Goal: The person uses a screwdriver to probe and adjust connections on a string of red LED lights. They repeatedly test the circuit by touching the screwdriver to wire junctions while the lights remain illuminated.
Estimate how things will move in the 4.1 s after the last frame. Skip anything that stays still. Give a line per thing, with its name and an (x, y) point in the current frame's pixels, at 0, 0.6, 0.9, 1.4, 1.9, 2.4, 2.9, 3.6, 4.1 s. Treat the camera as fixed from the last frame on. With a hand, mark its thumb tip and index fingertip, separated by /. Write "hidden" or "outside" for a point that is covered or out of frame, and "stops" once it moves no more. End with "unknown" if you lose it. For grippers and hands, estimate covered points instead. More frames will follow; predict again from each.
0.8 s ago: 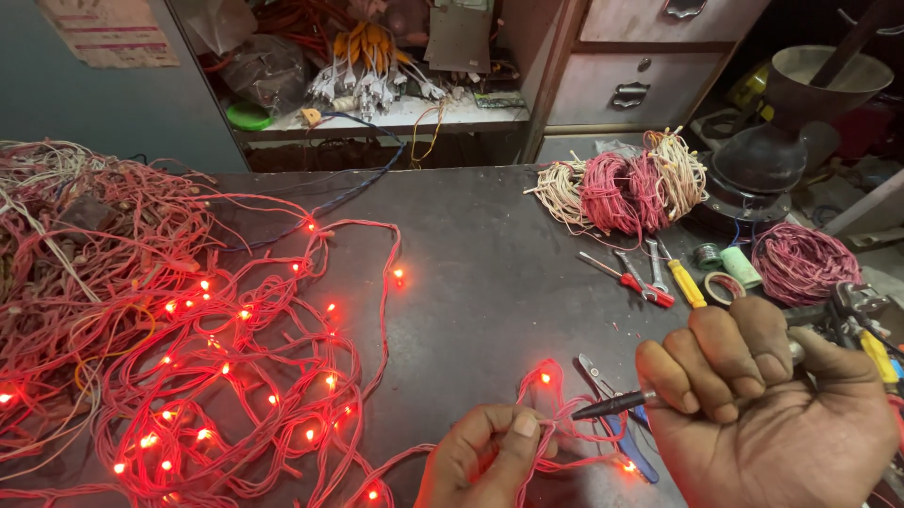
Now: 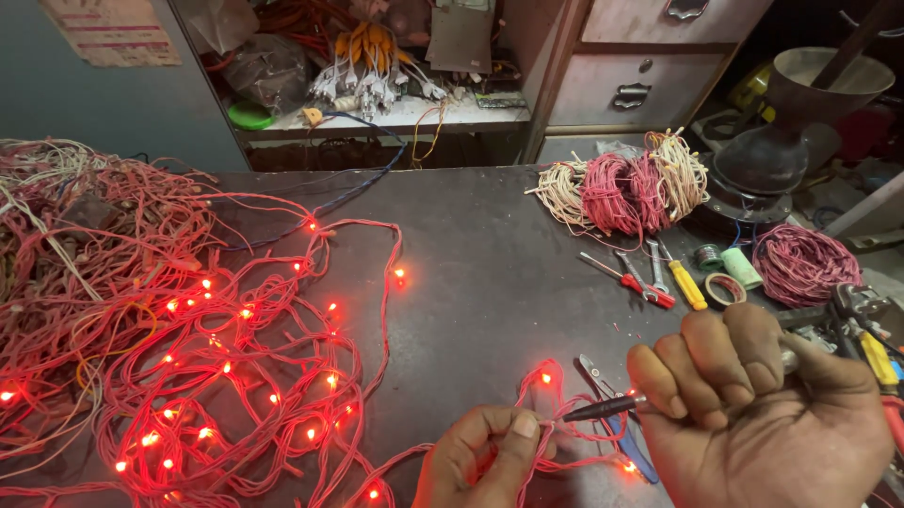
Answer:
tester screwdriver with black shaft and clear handle: (670, 392) (640, 382) (624, 376) (614, 378) (616, 378) (614, 379) (610, 382) (622, 373) (625, 375)
left hand: (528, 420)/(538, 422) (520, 418)/(526, 423) (516, 423)/(518, 425) (513, 422)/(512, 425) (516, 424)/(512, 420) (516, 427)/(514, 425) (516, 427)/(511, 431) (522, 423)/(526, 414) (526, 417)/(525, 417)
right hand: (812, 343)/(776, 378) (768, 331)/(723, 363) (736, 315)/(695, 340) (710, 316)/(682, 334) (708, 317)/(681, 336) (695, 312)/(677, 335) (683, 311)/(667, 335) (703, 315)/(703, 333) (703, 311)/(698, 329)

